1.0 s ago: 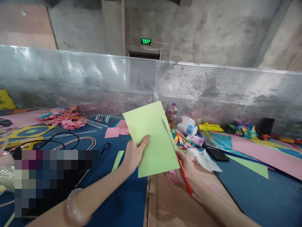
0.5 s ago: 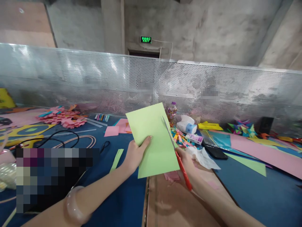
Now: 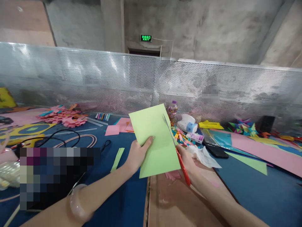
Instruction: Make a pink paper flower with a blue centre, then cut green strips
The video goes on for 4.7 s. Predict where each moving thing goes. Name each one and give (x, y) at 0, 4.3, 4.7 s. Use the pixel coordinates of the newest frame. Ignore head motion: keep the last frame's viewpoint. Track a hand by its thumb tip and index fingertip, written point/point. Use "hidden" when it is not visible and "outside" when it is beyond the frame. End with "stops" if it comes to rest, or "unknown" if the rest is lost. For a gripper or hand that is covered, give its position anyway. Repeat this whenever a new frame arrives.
red and yellow handled scissors: (177, 149) (180, 146) (187, 142)
light green paper sheet: (154, 141) (129, 128) (129, 128)
narrow green paper strip: hidden (153, 130) (168, 143)
left hand: (152, 138)/(153, 138) (146, 137)/(146, 131) (157, 146)/(158, 143)
right hand: (172, 155)/(172, 156) (180, 148)/(179, 154) (181, 140)/(181, 150)

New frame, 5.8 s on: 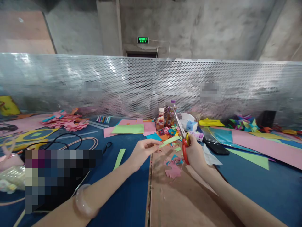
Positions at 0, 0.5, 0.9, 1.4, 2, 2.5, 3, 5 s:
red and yellow handled scissors: (184, 138) (195, 139) (190, 142) (188, 144) (188, 143) (172, 146) (187, 137) (189, 138)
narrow green paper strip: (169, 141) (171, 146) (171, 149) (170, 150) (167, 147) (150, 129) (166, 147) (168, 151)
left hand: (160, 146)/(162, 144) (165, 153)/(164, 152) (167, 159)/(165, 157) (167, 158)/(165, 157) (165, 153)/(163, 150) (149, 136)/(147, 133) (163, 151)/(163, 150) (163, 158)/(166, 153)
right hand: (180, 141)/(185, 143) (177, 141)/(183, 143) (175, 145)/(179, 147) (174, 146)/(174, 149) (176, 144)/(176, 148) (178, 150)/(177, 158) (175, 143)/(180, 146) (180, 142)/(181, 145)

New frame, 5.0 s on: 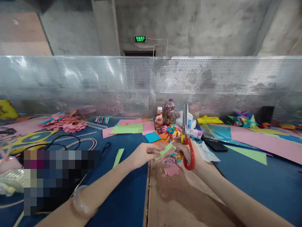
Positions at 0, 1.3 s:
red and yellow handled scissors: (186, 136) (166, 150)
narrow green paper strip: (166, 150) (144, 130)
left hand: (161, 157)/(164, 152) (138, 137)/(141, 132)
right hand: (177, 141)/(178, 144) (173, 154)/(171, 167)

